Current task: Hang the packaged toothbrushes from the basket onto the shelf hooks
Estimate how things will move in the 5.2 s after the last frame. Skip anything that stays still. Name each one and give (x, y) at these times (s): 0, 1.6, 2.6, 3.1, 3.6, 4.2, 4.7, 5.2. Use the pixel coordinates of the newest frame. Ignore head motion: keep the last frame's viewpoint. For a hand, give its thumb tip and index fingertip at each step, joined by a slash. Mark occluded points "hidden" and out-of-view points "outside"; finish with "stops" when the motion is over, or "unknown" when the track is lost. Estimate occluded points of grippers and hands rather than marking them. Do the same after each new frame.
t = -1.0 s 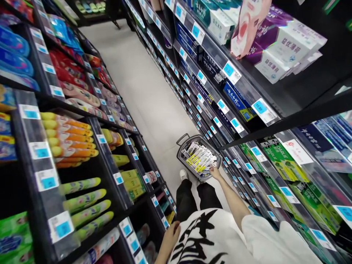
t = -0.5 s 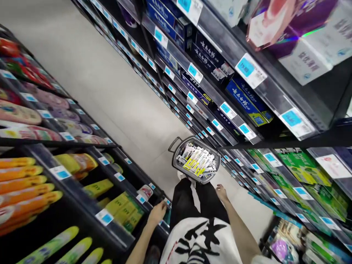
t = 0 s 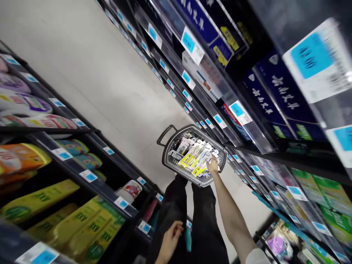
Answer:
white and yellow pack with gold toothbrush: hidden (180, 199) (178, 199) (178, 201) (174, 206) outside outside outside
white and yellow pack with pale green toothbrush: hidden hidden (195, 172) (197, 161) (202, 177) outside hidden outside
white and yellow pack with light blue toothbrush: hidden hidden hidden hidden (205, 173) outside hidden outside
left hand: (181, 226)/(183, 225) (184, 205)/(181, 202) (182, 206)/(180, 203) (182, 208)/(180, 204) (178, 213)/(176, 208) outside/(147, 229) unknown

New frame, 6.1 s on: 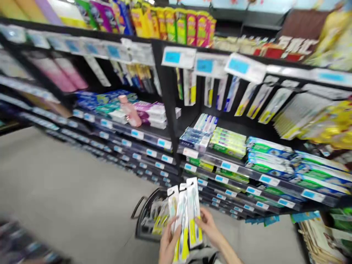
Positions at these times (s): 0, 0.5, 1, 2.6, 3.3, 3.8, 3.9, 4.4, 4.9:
white and yellow pack with gold toothbrush: (173, 216) (181, 206) (188, 196) hidden hidden hidden hidden (178, 201) (183, 204)
white and yellow pack with pale green toothbrush: (194, 211) (203, 207) (212, 203) (268, 169) (295, 128) (278, 114) (277, 114) (276, 106) (276, 106)
white and yellow pack with light blue toothbrush: (182, 224) (191, 213) (200, 204) hidden hidden hidden hidden (191, 209) (195, 208)

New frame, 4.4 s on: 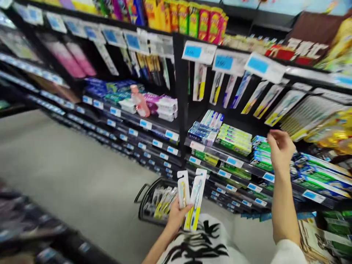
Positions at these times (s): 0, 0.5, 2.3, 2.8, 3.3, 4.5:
white and yellow pack with gold toothbrush: (183, 192) (187, 195) hidden hidden (188, 198) (182, 194)
white and yellow pack with light blue toothbrush: (195, 199) (199, 200) (302, 126) (289, 117) (281, 107) (281, 107)
right hand: (267, 138)/(269, 133) (196, 213)/(195, 212) (299, 130)/(316, 128) (289, 118)/(300, 112) (276, 133)/(279, 129) (177, 225)/(182, 223)

